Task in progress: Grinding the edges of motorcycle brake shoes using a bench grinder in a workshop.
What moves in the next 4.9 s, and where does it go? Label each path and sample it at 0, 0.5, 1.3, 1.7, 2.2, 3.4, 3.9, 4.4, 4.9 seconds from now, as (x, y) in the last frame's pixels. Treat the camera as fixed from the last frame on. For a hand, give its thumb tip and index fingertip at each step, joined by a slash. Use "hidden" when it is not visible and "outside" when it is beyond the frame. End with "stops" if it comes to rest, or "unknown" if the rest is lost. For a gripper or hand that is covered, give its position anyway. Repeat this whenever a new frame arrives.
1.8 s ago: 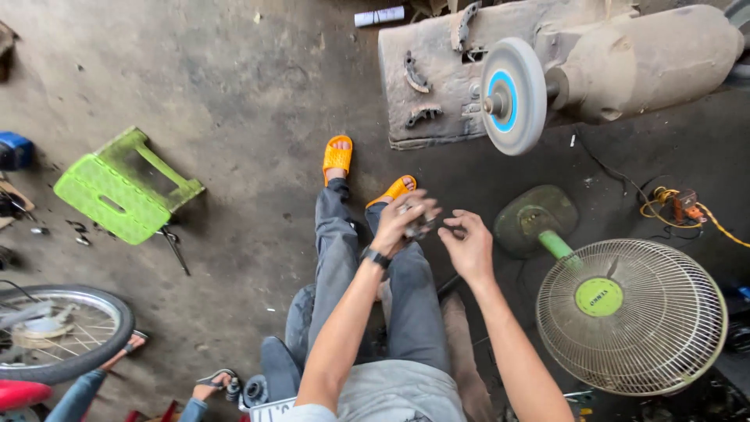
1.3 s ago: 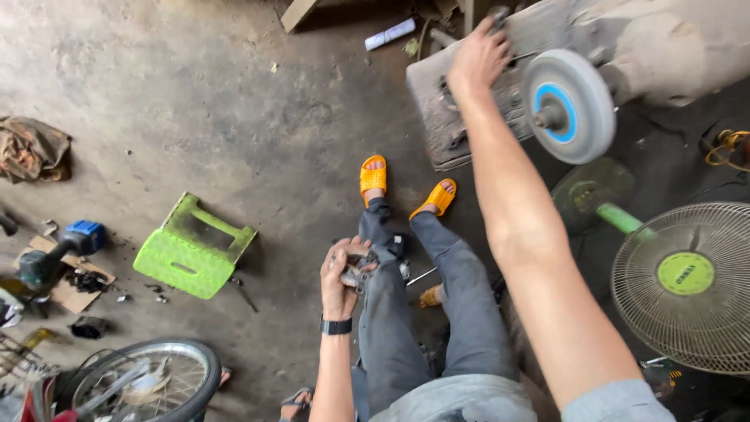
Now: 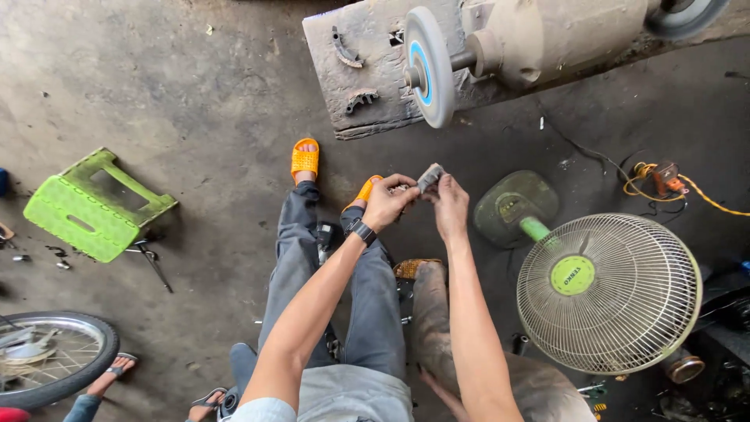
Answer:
bunch of curved metal brake shoes: (398, 191) (387, 159) (409, 157) (415, 162) (421, 161) (416, 169) (407, 172) (394, 215) (419, 189)
curved metal brake shoe: (430, 177) (417, 146) (421, 133) (429, 133) (440, 136) (425, 137) (416, 135) (418, 183) (430, 159)
left hand: (421, 192)/(418, 185) (406, 157)/(398, 147) (413, 135)/(410, 134) (419, 136)/(416, 135) (427, 137)/(422, 136) (418, 146)/(413, 142) (409, 151)/(404, 148) (411, 199)/(403, 174) (428, 165)/(422, 155)
right hand: (446, 175)/(434, 170) (417, 150)/(418, 146) (427, 132)/(431, 129) (432, 135)/(437, 131) (440, 136)/(444, 132) (435, 133)/(435, 134) (422, 137)/(422, 139) (412, 193)/(421, 176) (445, 165)/(448, 161)

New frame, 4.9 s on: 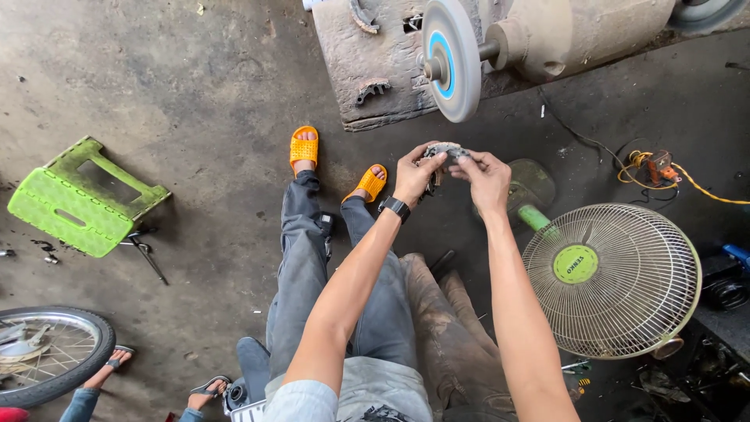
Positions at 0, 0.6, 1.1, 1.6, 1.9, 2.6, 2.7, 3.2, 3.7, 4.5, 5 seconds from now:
bunch of curved metal brake shoes: (432, 181) (440, 157) (442, 154) (451, 157) (454, 157) (302, 209) (278, 216) (307, 197) (419, 183) (440, 155) (450, 156)
curved metal brake shoe: (445, 150) (442, 125) (443, 121) (454, 125) (459, 126) (291, 181) (279, 187) (310, 160) (431, 150) (437, 124) (453, 126)
curved metal brake shoe: (362, 19) (362, 19) (362, 19) (362, 19) (362, 19) (362, 19) outside (366, 75) stops
left hand: (442, 156)/(435, 145) (442, 131)/(432, 124) (441, 123)/(434, 119) (451, 126)/(444, 121) (458, 127)/(451, 121) (283, 186)/(277, 181) (269, 190)/(266, 186) (309, 168)/(299, 154) (432, 156)/(422, 148) (436, 129)/(428, 124) (452, 126)/(444, 122)
right hand: (462, 157)/(464, 152) (459, 132)/(463, 128) (457, 126)/(463, 122) (468, 131)/(474, 126) (472, 131)/(479, 127) (339, 34)/outside (358, 16)/outside (340, 137)/(349, 136) (447, 160)/(450, 152) (457, 130)/(462, 127) (470, 131)/(475, 126)

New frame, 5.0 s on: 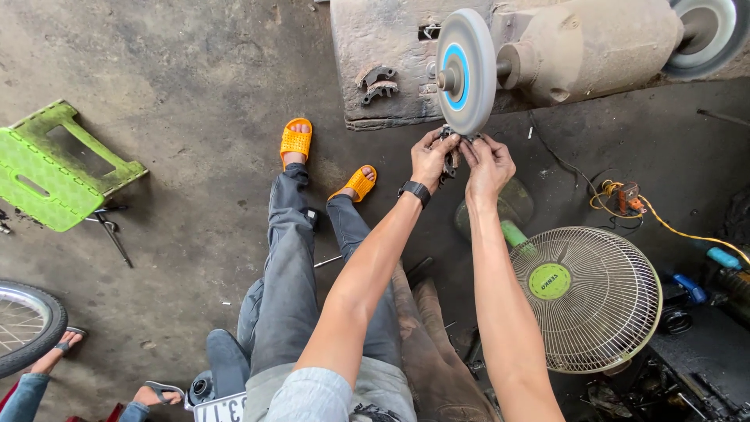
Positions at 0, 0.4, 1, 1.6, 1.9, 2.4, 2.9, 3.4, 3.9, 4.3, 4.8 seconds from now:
bunch of curved metal brake shoes: (449, 164) (456, 166) (446, 163) (436, 170) (359, 201) (247, 131) (269, 93) stops
curved metal brake shoe: (458, 135) (468, 137) (449, 132) (439, 134) (367, 174) hidden hidden hidden hidden hidden hidden
curved metal brake shoe: (380, 90) (380, 90) (380, 90) (380, 90) (380, 90) (373, 90) (363, 114) (431, 181) (450, 148) (447, 136) (461, 140)
left hand: (457, 135)/(449, 130) (464, 139)/(455, 132) (449, 137)/(440, 130) (440, 142)/(429, 133) (368, 171)/(361, 157) (257, 125)/(261, 124) (294, 132)/(296, 127) (432, 179)/(428, 169) (449, 151)/(435, 136) (446, 136)/(445, 132) (458, 139)/(457, 136)
right hand: (475, 141)/(480, 137) (482, 143)/(488, 140) (467, 137)/(474, 136) (457, 143)/(464, 142) (379, 196)/(387, 183) (361, 105)/(376, 102) (368, 132)/(363, 132) (446, 190)/(448, 183) (463, 158)/(470, 150) (461, 143)/(468, 138) (473, 148)/(479, 142)

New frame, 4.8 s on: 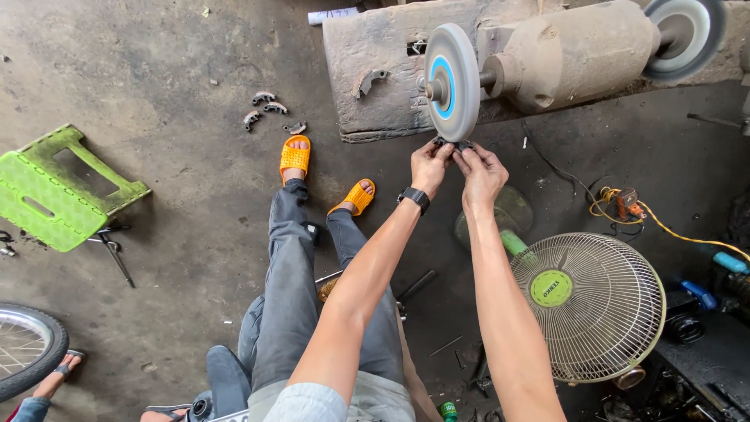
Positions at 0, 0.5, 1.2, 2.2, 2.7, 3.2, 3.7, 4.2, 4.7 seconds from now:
curved metal brake shoe: (452, 143) (446, 141) (449, 142) (432, 139) (417, 174) (430, 142) (435, 138) (446, 141) (453, 144)
left hand: (451, 143)/(450, 140) (443, 142)/(442, 139) (449, 144)/(447, 140) (436, 144)/(432, 137) (410, 182)/(410, 152) (415, 146)/(413, 142) (420, 141)/(419, 140) (427, 141)/(427, 140) (435, 142)/(435, 141)
right hand: (464, 150)/(471, 144) (457, 150)/(463, 144) (461, 151)/(468, 146) (449, 142)/(462, 139) (413, 181)/(418, 168) (433, 147)/(436, 141) (440, 142)/(442, 140) (450, 143)/(453, 141) (457, 146)/(459, 143)

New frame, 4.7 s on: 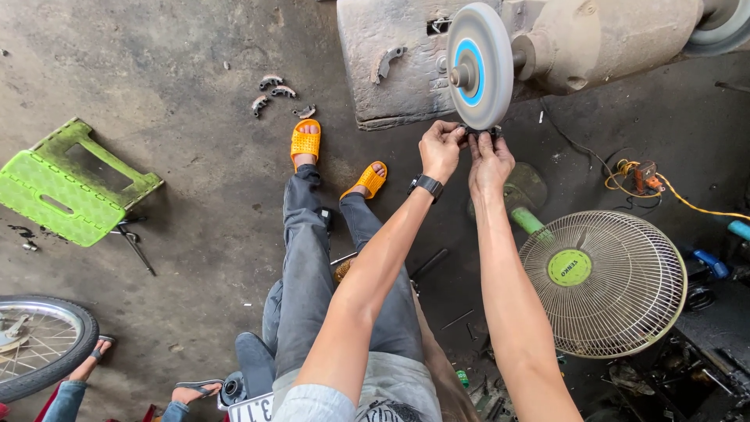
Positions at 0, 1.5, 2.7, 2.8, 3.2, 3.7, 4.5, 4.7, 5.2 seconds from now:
curved metal brake shoe: (482, 131) (480, 129) (402, 153) (354, 160) (275, 142) (278, 108) stops
curved metal brake shoe: (388, 61) (388, 61) (388, 61) (388, 61) (391, 66) (360, 139) (457, 136) (452, 125) (468, 130)
left hand: (460, 129)/(460, 127) (460, 131)/(459, 129) (390, 163)/(385, 162) (337, 168)/(332, 168) (269, 140)/(263, 138) (322, 156)/(319, 134) (444, 149)/(442, 140) (438, 134)/(436, 132) (452, 132)/(450, 132)
right hand: (483, 132)/(486, 128) (484, 130)/(483, 125) (400, 158)/(402, 146) (381, 169)/(389, 155) (361, 57)/(380, 52) (362, 134)/(363, 125) (458, 140)/(459, 139) (454, 128)/(455, 129) (468, 130)/(468, 130)

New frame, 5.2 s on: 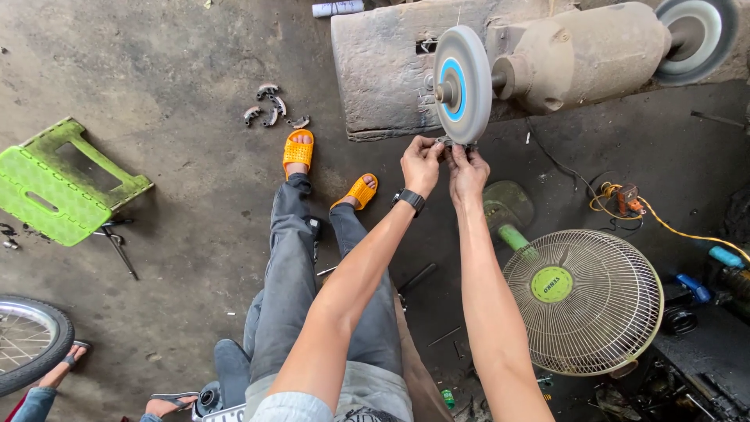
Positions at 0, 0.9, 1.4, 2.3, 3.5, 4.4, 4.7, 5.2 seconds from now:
curved metal brake shoe: (455, 143) (448, 145) (435, 150) (451, 146) (466, 147) (452, 138) (454, 140) (464, 144)
left hand: (439, 144)/(437, 144) (439, 154)/(436, 152) (431, 169)/(419, 164) (448, 147)/(446, 143) (463, 144)/(464, 143) (451, 140)/(451, 137) (453, 142)/(454, 139) (460, 145)/(461, 141)
right hand: (454, 142)/(455, 143) (455, 143)/(452, 148) (436, 153)/(432, 153) (462, 153)/(465, 148) (477, 155)/(483, 150) (465, 149)/(470, 146) (465, 150)/(470, 146) (473, 152)/(479, 146)

